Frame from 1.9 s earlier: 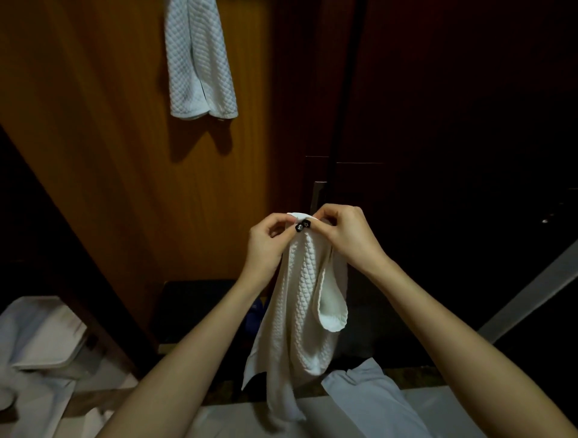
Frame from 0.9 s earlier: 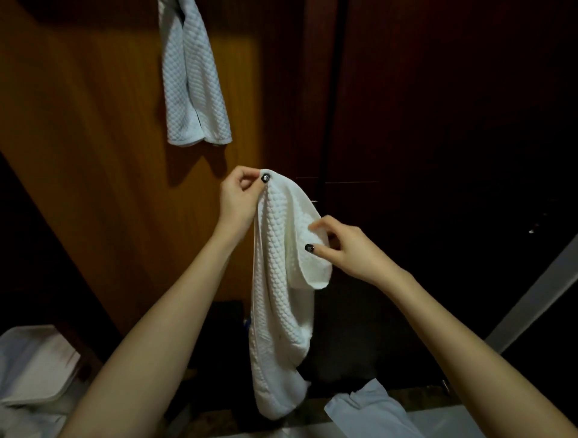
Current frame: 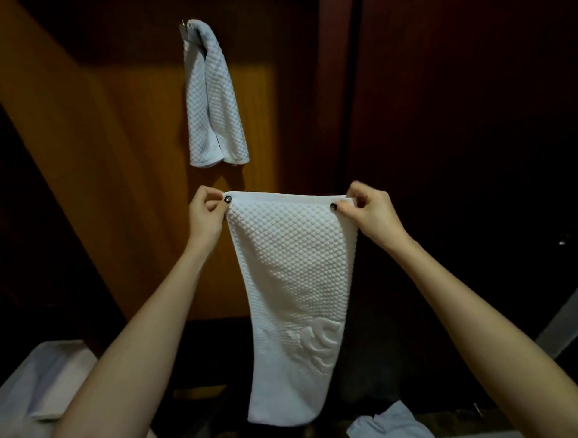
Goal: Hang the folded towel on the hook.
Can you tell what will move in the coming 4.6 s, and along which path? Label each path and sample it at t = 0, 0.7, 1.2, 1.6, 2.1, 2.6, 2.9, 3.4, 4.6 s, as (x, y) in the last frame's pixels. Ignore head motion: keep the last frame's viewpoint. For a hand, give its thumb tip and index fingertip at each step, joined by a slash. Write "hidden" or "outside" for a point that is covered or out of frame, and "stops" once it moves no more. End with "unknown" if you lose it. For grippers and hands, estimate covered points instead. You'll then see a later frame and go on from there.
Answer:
white textured towel: (294, 298) (320, 311) (308, 313) (309, 319) (310, 322) (304, 321) (305, 317) (294, 296) (299, 246)
left hand: (226, 200)/(224, 197) (272, 237)/(279, 229) (302, 227)/(302, 211) (292, 211)/(296, 205) (294, 223)/(297, 214) (295, 216)/(297, 209) (292, 222)/(291, 205) (268, 201)/(281, 200) (281, 118)/(273, 95)
right hand: (336, 202)/(351, 210) (361, 236)/(347, 229) (316, 223)/(321, 223) (301, 209)/(308, 208) (305, 218)/(308, 217) (306, 217)/(309, 213) (310, 209)/(315, 212) (323, 200)/(331, 201) (317, 218)/(311, 193)

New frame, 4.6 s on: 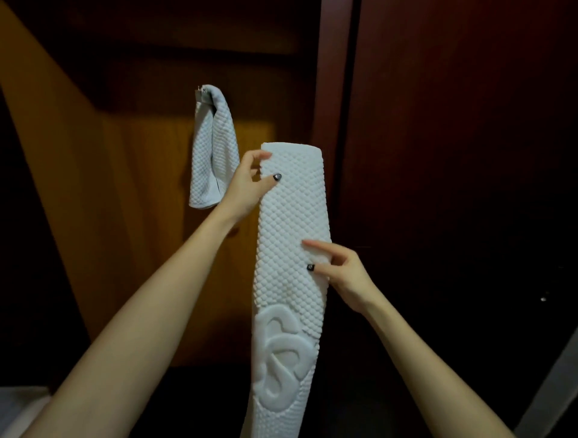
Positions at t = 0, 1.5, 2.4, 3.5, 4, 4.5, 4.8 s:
white textured towel: (289, 294) (262, 361) (244, 293) (244, 285) (222, 266) (187, 205) (163, 128)
left hand: (279, 175)/(272, 155) (266, 278)/(253, 281) (233, 271)/(234, 284) (232, 310)/(241, 286) (201, 299)/(211, 265) (155, 208)/(167, 192) (126, 131)/(132, 114)
right hand: (308, 267)/(302, 243) (299, 276)/(312, 258) (286, 201)/(281, 191) (285, 199)/(289, 187) (288, 191)/(298, 178) (276, 169)/(291, 153) (257, 105)/(268, 90)

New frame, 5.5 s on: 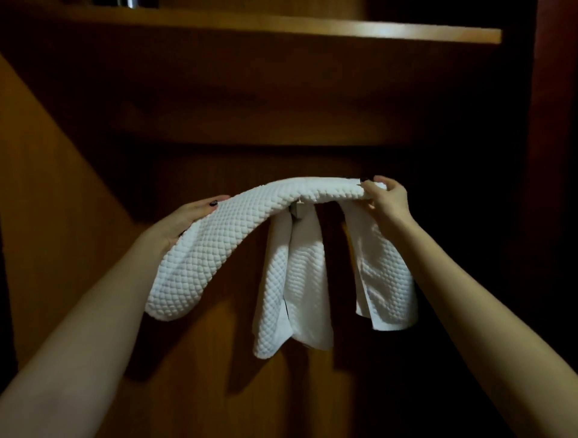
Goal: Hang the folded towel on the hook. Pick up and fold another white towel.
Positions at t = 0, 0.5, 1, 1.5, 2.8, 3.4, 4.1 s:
white textured towel: (275, 197) (291, 272) (296, 268) (287, 272) (345, 350) stops
left hand: (221, 208)/(227, 200) (249, 236)/(245, 219) (281, 218)/(284, 207) (281, 266)/(279, 236) outside/(317, 419) outside outside
right hand: (363, 184)/(371, 180) (352, 252)/(347, 240) (341, 245)/(333, 211) (317, 246)/(308, 215) outside/(362, 429) outside outside

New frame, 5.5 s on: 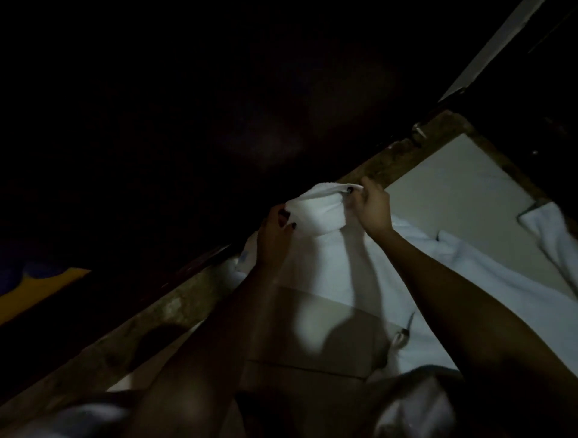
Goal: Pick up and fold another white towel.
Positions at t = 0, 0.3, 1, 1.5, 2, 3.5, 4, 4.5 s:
white textured towel: (321, 244) (416, 243) hidden hidden hidden hidden hidden hidden
left hand: (295, 224)/(286, 209) (361, 205)/(355, 173) unknown
right hand: (357, 192)/(355, 198) (525, 167)/(524, 183) unknown

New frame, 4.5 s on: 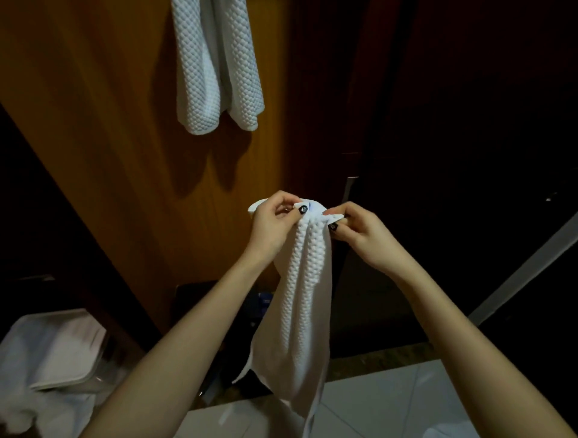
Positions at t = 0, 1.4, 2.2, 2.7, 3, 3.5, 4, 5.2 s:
white textured towel: (296, 312) (271, 299) (263, 281) (242, 274) (256, 266) (274, 286) (262, 289) (247, 287)
left hand: (303, 208)/(304, 205) (271, 186)/(266, 181) (219, 191)/(229, 187) (164, 203)/(184, 201) (158, 199)/(179, 200) (207, 193)/(211, 180) (223, 199)/(220, 191) (237, 178)/(240, 167)
right hand: (331, 223)/(321, 216) (278, 189)/(282, 198) (305, 225)/(320, 230) (288, 200)/(304, 208) (291, 166)/(306, 174) (324, 173)/(329, 178) (305, 202)/(298, 203) (248, 176)/(251, 177)

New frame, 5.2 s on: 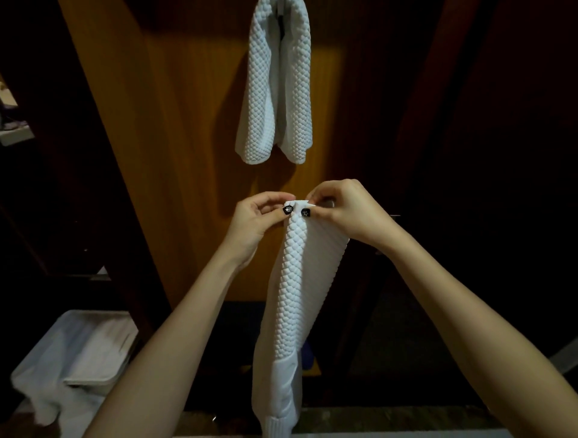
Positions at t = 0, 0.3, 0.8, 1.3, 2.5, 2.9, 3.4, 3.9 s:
white textured towel: (291, 312) (285, 308) (288, 302) (291, 304) (358, 257) (343, 260) (350, 272) (350, 280)
left hand: (291, 208)/(295, 198) (282, 202)/(288, 194) (295, 212)/(292, 192) (273, 196)/(273, 192) (365, 143)/(372, 121) (327, 138)/(323, 114) (348, 219)/(346, 172) (343, 205)/(328, 183)
right hand: (302, 207)/(305, 208) (304, 207)/(306, 211) (297, 201)/(301, 204) (328, 211)/(342, 209) (394, 221)/(385, 200) (368, 211)/(369, 192) (390, 178)/(402, 157) (388, 199)/(387, 180)

